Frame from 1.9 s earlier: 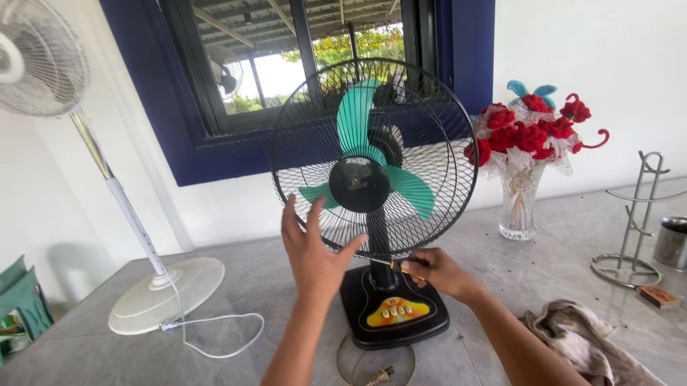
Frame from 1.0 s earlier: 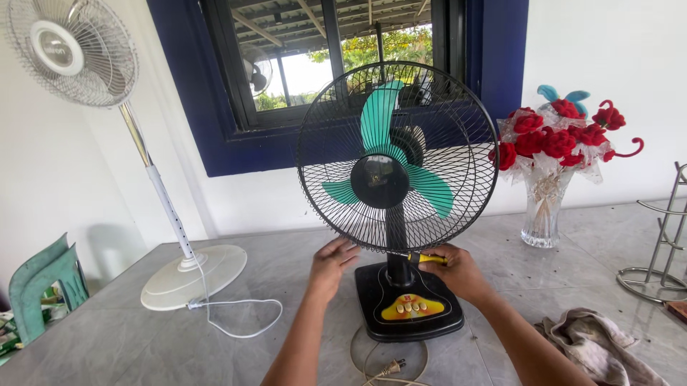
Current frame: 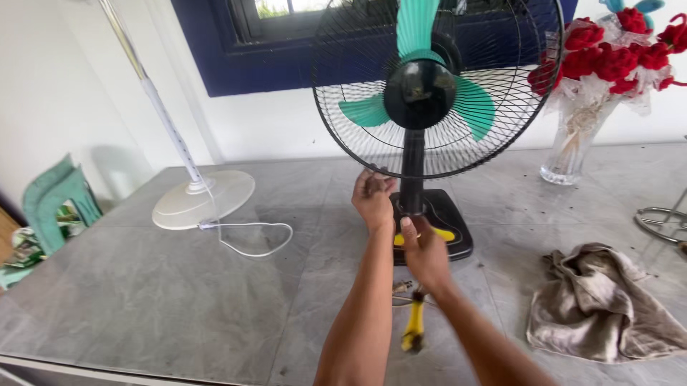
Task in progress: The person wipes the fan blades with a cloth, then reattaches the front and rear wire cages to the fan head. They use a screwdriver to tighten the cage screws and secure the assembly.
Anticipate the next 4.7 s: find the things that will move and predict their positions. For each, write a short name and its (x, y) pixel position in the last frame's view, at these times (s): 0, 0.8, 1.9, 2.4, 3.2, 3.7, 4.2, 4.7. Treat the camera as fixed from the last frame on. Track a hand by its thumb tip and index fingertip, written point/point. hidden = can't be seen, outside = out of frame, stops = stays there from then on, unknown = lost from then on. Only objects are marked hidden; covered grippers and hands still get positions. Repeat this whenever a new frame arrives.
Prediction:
yellow and black screwdriver: (415, 306) (407, 260) (418, 200) (419, 199) (421, 193) (424, 191) stops
black desk fan with teal blades: (420, 95) (404, 92) (405, 98) (407, 96) (405, 97) (413, 97) (419, 95) (421, 95)
left hand: (378, 176)/(374, 168) (384, 219)/(405, 226) (375, 178)/(375, 175) (375, 177)/(374, 174) (358, 171)/(360, 165) (360, 172)/(362, 167) (362, 175)/(364, 168) (363, 176)/(367, 173)
right hand: (404, 221)/(406, 220) (402, 210)/(410, 200) (426, 210)/(426, 198) (426, 210)/(429, 198) (429, 203)/(428, 192) (432, 203)/(436, 190) (442, 207)/(441, 199) (450, 190)/(441, 204)

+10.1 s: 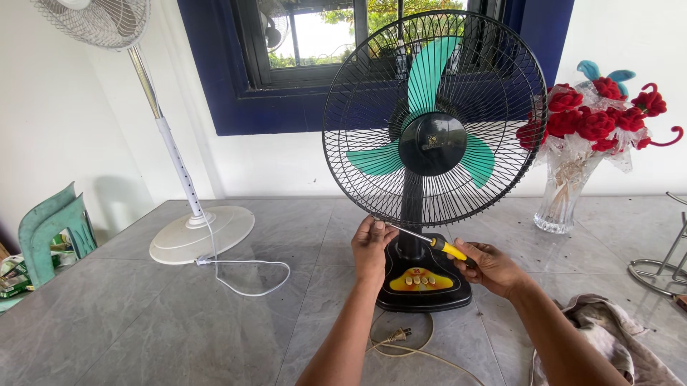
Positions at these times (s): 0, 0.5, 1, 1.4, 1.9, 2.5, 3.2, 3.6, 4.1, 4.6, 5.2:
yellow and black screwdriver: (438, 243) (448, 253) (490, 249) (475, 263) (471, 304) (465, 309) (464, 296) (423, 311) (429, 301) (438, 318) (442, 338)
stained beige cloth: (608, 341) (608, 341) (608, 341) (608, 341) (608, 341) (608, 341) (608, 341) (608, 341) (608, 341) (604, 360) (410, 276)
black desk fan with teal blades: (433, 145) (433, 146) (437, 156) (449, 144) (473, 136) (464, 142) (437, 145) (433, 150) stops
left hand: (381, 221)/(387, 218) (346, 191)/(353, 187) (374, 182)/(325, 148) (371, 181)/(314, 147) (399, 139)/(330, 74) (382, 170)/(324, 143) (369, 208)/(343, 187) (388, 318)/(388, 310) (399, 295)/(399, 298) (412, 315)/(405, 314) (413, 296)/(391, 260)
right hand: (458, 238)/(451, 259) (471, 254)/(461, 254) (491, 266)/(485, 255) (486, 283)/(490, 275) (493, 316)/(490, 300) (481, 322)/(483, 304) (480, 311)/(482, 303) (436, 321)/(437, 306) (497, 297)/(504, 277) (537, 324)/(549, 294) (416, 277)/(412, 259)

